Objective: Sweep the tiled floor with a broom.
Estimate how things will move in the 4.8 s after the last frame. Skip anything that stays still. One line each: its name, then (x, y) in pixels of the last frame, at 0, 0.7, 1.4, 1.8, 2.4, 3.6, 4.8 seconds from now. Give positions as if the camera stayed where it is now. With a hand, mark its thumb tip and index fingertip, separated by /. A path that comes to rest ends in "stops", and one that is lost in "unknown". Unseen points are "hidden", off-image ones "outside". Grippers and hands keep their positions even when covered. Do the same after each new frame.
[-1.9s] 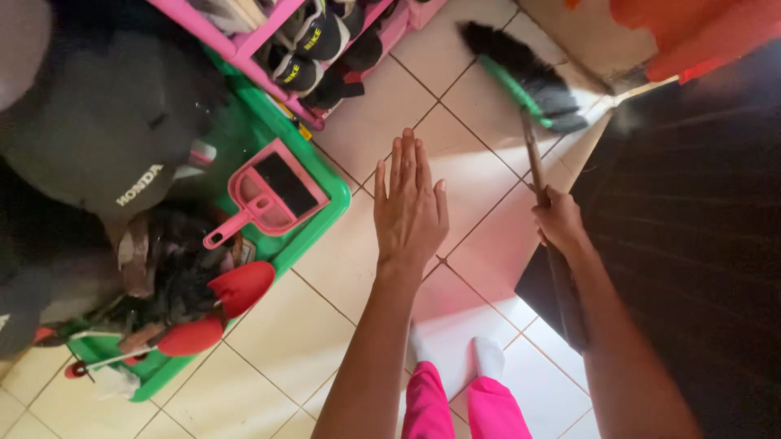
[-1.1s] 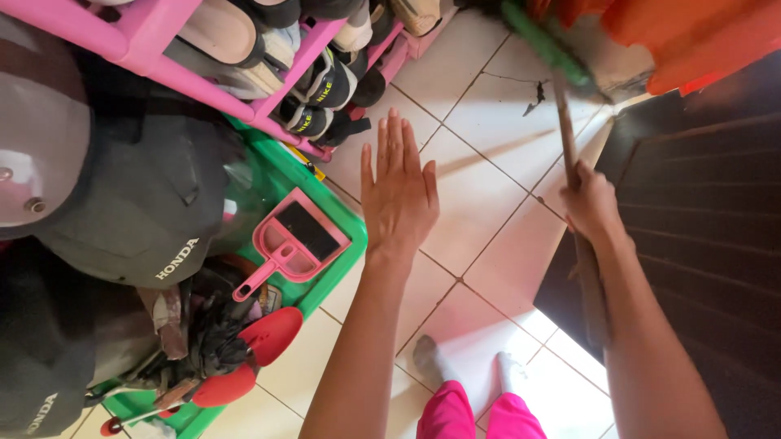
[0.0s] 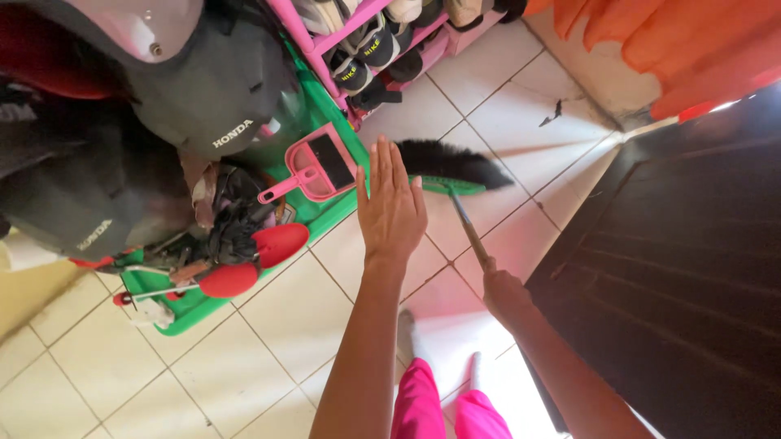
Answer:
green broom with black bristles: (469, 229) (525, 247) (482, 275) (388, 383) (366, 429) (395, 395) outside
left hand: (416, 178)/(389, 143) (423, 261)/(387, 232) (369, 372)/(330, 354) (325, 438)/(281, 424) outside outside outside
right hand: (489, 287)/(494, 260) (535, 291)/(532, 287) (494, 313)/(498, 309) (430, 427)/(419, 396) outside/(388, 436) (435, 434)/(422, 402) outside

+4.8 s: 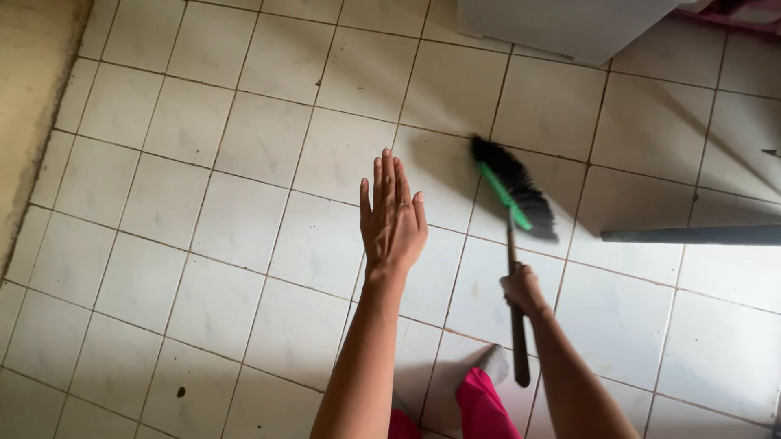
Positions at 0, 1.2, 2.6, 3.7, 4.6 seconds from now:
green broom with black bristles: (511, 241) (369, 307) (313, 242) (339, 112) (311, 96)
left hand: (417, 193)/(393, 159) (317, 245)/(296, 211) (249, 233)/(226, 204) (269, 149)/(244, 128) (258, 93)/(230, 72)
right hand: (506, 278)/(508, 276) (370, 342)/(375, 339) (328, 297)/(331, 282) (363, 172)/(364, 157) (342, 143)/(343, 134)

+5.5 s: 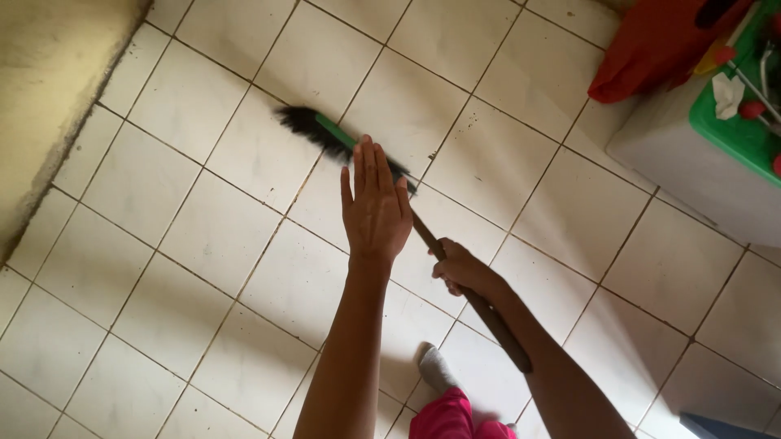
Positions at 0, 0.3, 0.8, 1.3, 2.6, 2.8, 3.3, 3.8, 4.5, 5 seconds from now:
green broom with black bristles: (416, 222) (482, 153) (387, 241) (533, 23) outside (529, 33) (356, 68) (385, 69) (390, 4) (318, 21)
left hand: (401, 178)/(375, 145) (382, 170)/(354, 138) (365, 157)/(335, 125) (419, 66)/(389, 35) outside outside outside (267, 12)/outside (241, 15)/outside outside
right hand: (438, 273)/(435, 253) (487, 230)/(491, 214) (404, 281)/(401, 266) (549, 92)/(551, 78) (575, 52)/(576, 39) (523, 90)/(533, 79) (403, 119)/(396, 109) (409, 119)/(413, 107) (411, 63)/(417, 51) (365, 66)/(361, 59)

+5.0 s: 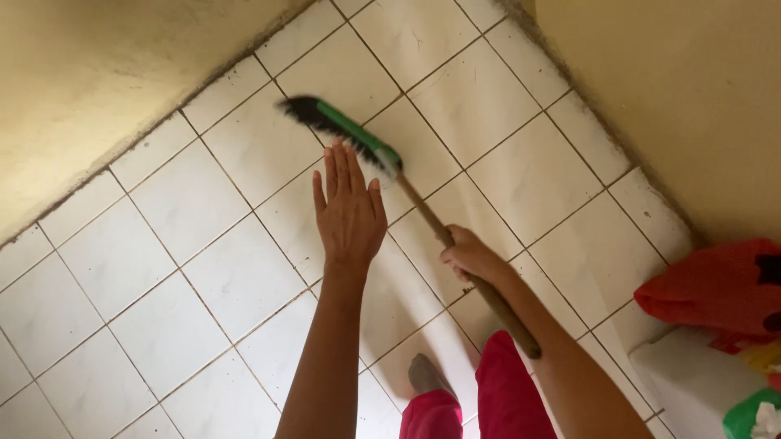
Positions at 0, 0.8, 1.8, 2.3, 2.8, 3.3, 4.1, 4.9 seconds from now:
green broom with black bristles: (412, 195) (498, 135) (454, 9) outside outside outside outside (416, 12)
left hand: (373, 181)/(344, 148) (444, 90)/(414, 59) outside outside outside outside outside (269, 7)/outside
right hand: (440, 260)/(438, 243) (495, 178)/(504, 168) (467, 53)/(469, 50) (458, 16)/(463, 15) outside outside (412, 25)/(411, 17) (425, 68)/(432, 61)

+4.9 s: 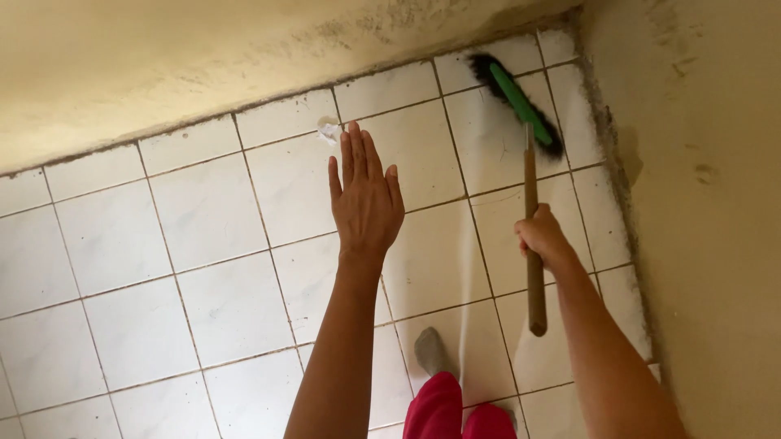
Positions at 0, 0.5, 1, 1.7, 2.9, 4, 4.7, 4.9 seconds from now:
green broom with black bristles: (530, 168) (431, 239) (644, 296) (505, 322) (494, 407) outside outside outside
left hand: (390, 167)/(361, 132) (386, 262)/(354, 228) (431, 363)/(399, 330) (389, 418)/(355, 385) outside outside outside outside
right hand: (513, 229)/(522, 221) (453, 306)/(446, 281) (615, 332)/(618, 338) (511, 390)/(508, 364) outside outside outside outside

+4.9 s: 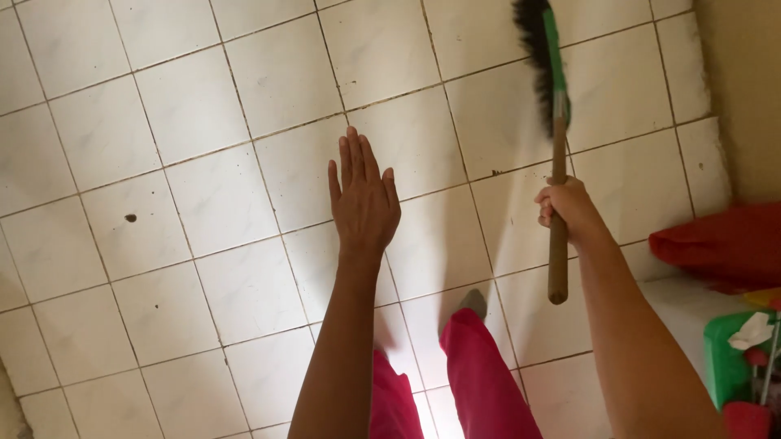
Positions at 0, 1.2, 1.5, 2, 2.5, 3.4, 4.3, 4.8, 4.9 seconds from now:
green broom with black bristles: (559, 134) (412, 175) (324, 204) (356, 189) (436, 307) (391, 314) (317, 290) (206, 291) (202, 295)
left hand: (384, 169)/(357, 136) (229, 206)/(201, 177) (213, 212)/(185, 183) (222, 242)/(190, 213) (262, 320)/(236, 292) (184, 346)/(160, 317) (102, 340)/(78, 309) (91, 340)/(70, 309) (97, 343)/(75, 312)
right hand: (534, 197)/(539, 183) (392, 224)/(396, 221) (317, 243)/(319, 246) (349, 239)/(358, 215) (415, 330)/(410, 334) (374, 341)/(369, 346) (302, 331)/(307, 320) (201, 337)/(215, 319) (198, 349)/(218, 322)

